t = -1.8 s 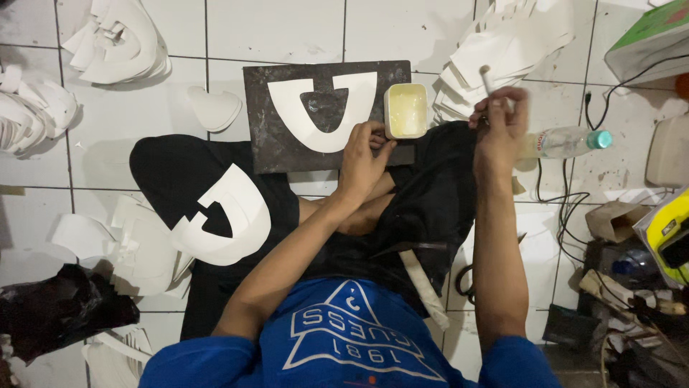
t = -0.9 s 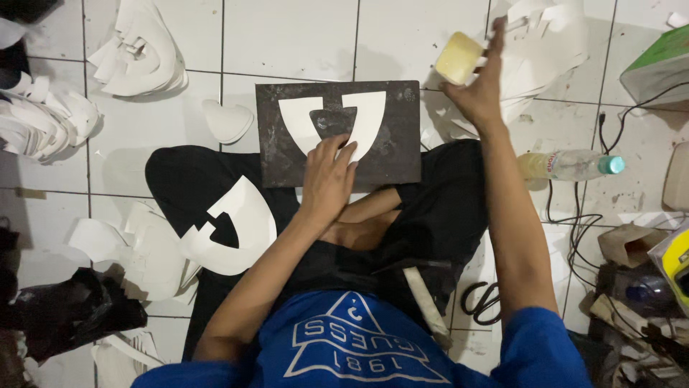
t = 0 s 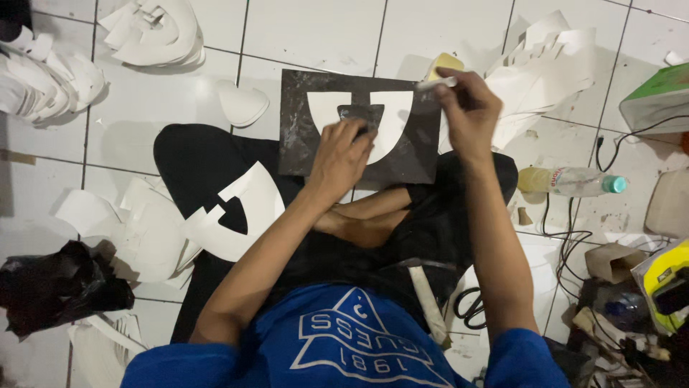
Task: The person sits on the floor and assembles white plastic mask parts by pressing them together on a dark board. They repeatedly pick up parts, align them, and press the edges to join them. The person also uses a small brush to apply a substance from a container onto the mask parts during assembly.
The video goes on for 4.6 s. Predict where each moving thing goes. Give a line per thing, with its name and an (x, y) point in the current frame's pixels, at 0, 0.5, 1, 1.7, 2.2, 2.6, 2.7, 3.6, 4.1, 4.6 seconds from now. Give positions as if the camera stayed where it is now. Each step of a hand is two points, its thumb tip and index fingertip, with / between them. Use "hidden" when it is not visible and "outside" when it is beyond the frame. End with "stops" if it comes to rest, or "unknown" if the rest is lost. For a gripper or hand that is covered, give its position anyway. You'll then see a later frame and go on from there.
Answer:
small white-handled brush: (437, 83) (395, 90) (387, 88) (380, 90) (390, 92) (390, 91) (397, 93) (393, 116) (411, 121) (390, 135)
left hand: (367, 143)/(375, 130) (371, 140)/(377, 119) (370, 139)/(381, 123) (372, 139)/(384, 122) (372, 139)/(383, 122) (372, 139)/(383, 122) (372, 139)/(383, 122) (375, 148)/(360, 131) (380, 168)/(374, 156) (374, 191)/(376, 158)
right hand: (440, 82)/(440, 70) (400, 87)/(404, 81) (390, 87)/(390, 84) (380, 86)/(381, 83) (389, 88)/(391, 82) (388, 89)/(391, 84) (394, 91)/(397, 87) (387, 120)/(392, 110) (407, 122)/(418, 115) (385, 136)/(391, 128)

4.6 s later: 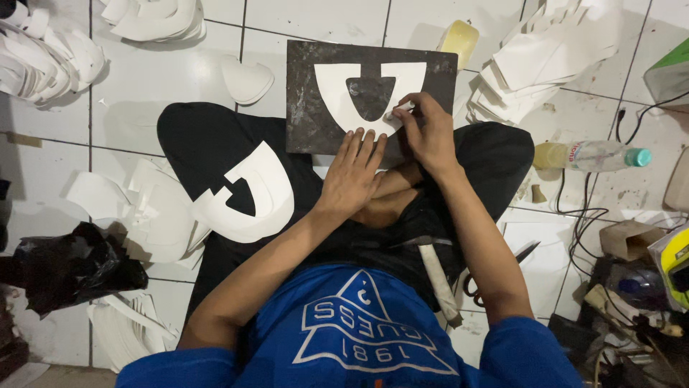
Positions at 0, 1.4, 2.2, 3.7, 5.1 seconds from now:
small white-handled brush: (401, 110) (399, 66) (481, 19) (470, 71) (363, 66)
left hand: (383, 170)/(385, 135) (370, 155)/(383, 135) (370, 161)/(384, 134) (376, 166)/(385, 136) (347, 120)/(325, 78)
right hand: (395, 111)/(402, 103) (396, 64)/(397, 61) (481, 21)/(484, 19) (460, 67)/(472, 65) (359, 63)/(369, 55)

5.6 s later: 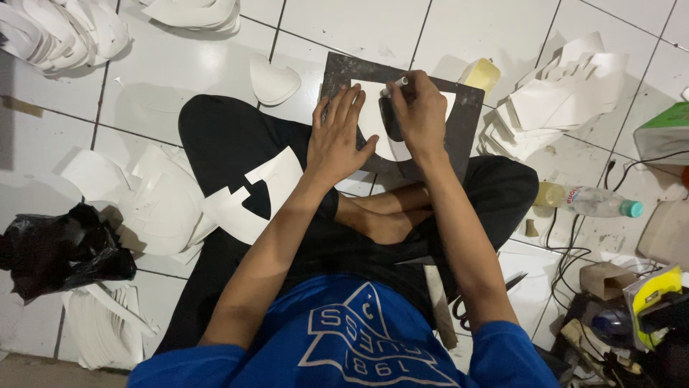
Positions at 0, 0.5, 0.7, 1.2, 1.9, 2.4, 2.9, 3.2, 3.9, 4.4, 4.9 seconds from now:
small white-handled brush: (395, 85) (381, 94) (384, 98) (384, 113) (389, 126) (401, 147) (411, 143) (417, 150) (487, 83) (498, 102) (510, 103)
left hand: (376, 138)/(364, 94) (376, 136)/(363, 94) (376, 138)/(364, 95) (377, 138)/(364, 95) (380, 148)/(365, 95) (381, 148)/(365, 96) (381, 153)/(366, 96) (383, 150)/(368, 96) (382, 148)/(369, 94) (382, 148)/(369, 95) (391, 156)/(367, 96)
right hand: (390, 85)/(402, 79) (380, 95)/(382, 82) (380, 100)/(381, 85) (382, 115)/(384, 108) (391, 126)/(387, 123) (401, 146)/(400, 144) (408, 145)/(410, 141) (422, 150)/(422, 143) (477, 84)/(484, 77) (488, 99)/(498, 97) (511, 107)/(523, 85)

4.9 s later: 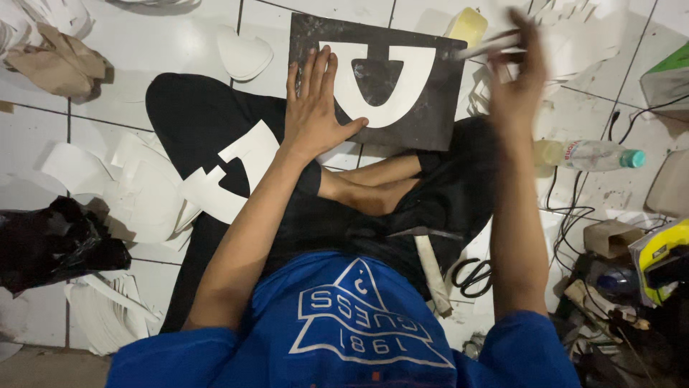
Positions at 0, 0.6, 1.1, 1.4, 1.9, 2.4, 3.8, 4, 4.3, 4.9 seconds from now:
small white-handled brush: (487, 47) (361, 86) (383, 107) (386, 108) (423, 79) (426, 69) (521, 125) (527, 124) (537, 110) (473, 30)
right hand: (489, 51)/(500, 24) (362, 86)/(361, 83) (383, 104)/(384, 103) (391, 105)/(387, 101) (423, 82)/(421, 77) (432, 72)/(426, 68) (529, 124)/(534, 126) (534, 124)/(538, 127) (541, 110)/(549, 111) (463, 32)/(466, 26)

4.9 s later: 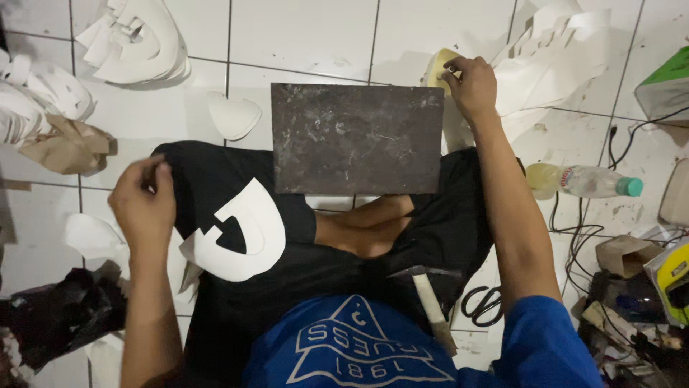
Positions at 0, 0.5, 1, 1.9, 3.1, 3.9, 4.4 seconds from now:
small white-handled brush: (452, 69) (458, 95) (456, 94) (571, 99) (356, 112) (345, 120) (351, 144)
white U-shaped cutout piece: (237, 230) (237, 231) (234, 233) (387, 132) (370, 133) stops
left hand: (160, 169)/(161, 157) (221, 248)/(181, 249) (221, 258)/(192, 270) (355, 143)/(350, 115) (349, 163)/(334, 141) (349, 163)/(334, 148) (351, 161)/(334, 149)
right hand: (442, 72)/(445, 66) (454, 93)/(458, 91) (453, 93)/(459, 93) (585, 102)/(587, 95) (355, 110)/(358, 109) (346, 121)/(344, 117) (356, 145)/(350, 138)

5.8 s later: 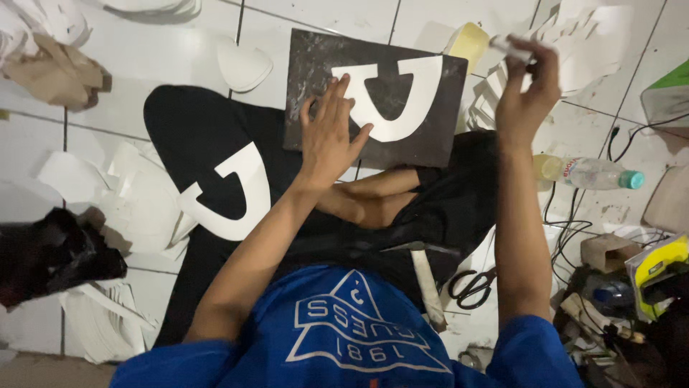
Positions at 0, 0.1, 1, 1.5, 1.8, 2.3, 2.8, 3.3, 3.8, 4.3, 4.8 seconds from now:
small white-handled brush: (510, 48) (526, 31) (482, 45) (483, 69) (550, 40) (426, 59) (411, 60) (427, 68) (423, 75) (415, 111) (420, 100)
left hand: (370, 121)/(356, 104) (371, 120)/(356, 103) (372, 119)/(356, 104) (372, 120)/(355, 103) (362, 97)/(350, 99) (406, 61)/(408, 48) (416, 61)/(407, 49) (405, 59)/(416, 46) (407, 60)/(418, 63) (388, 77)/(412, 62) (415, 173)/(407, 134)
right hand: (517, 53)/(519, 47) (530, 34)/(529, 27) (476, 45)/(478, 37) (482, 75)/(481, 57) (556, 39)/(577, 17) (431, 60)/(428, 53) (413, 63)/(409, 53) (435, 71)/(425, 64) (431, 77)/(421, 72) (420, 114)/(414, 108) (421, 103)/(419, 95)

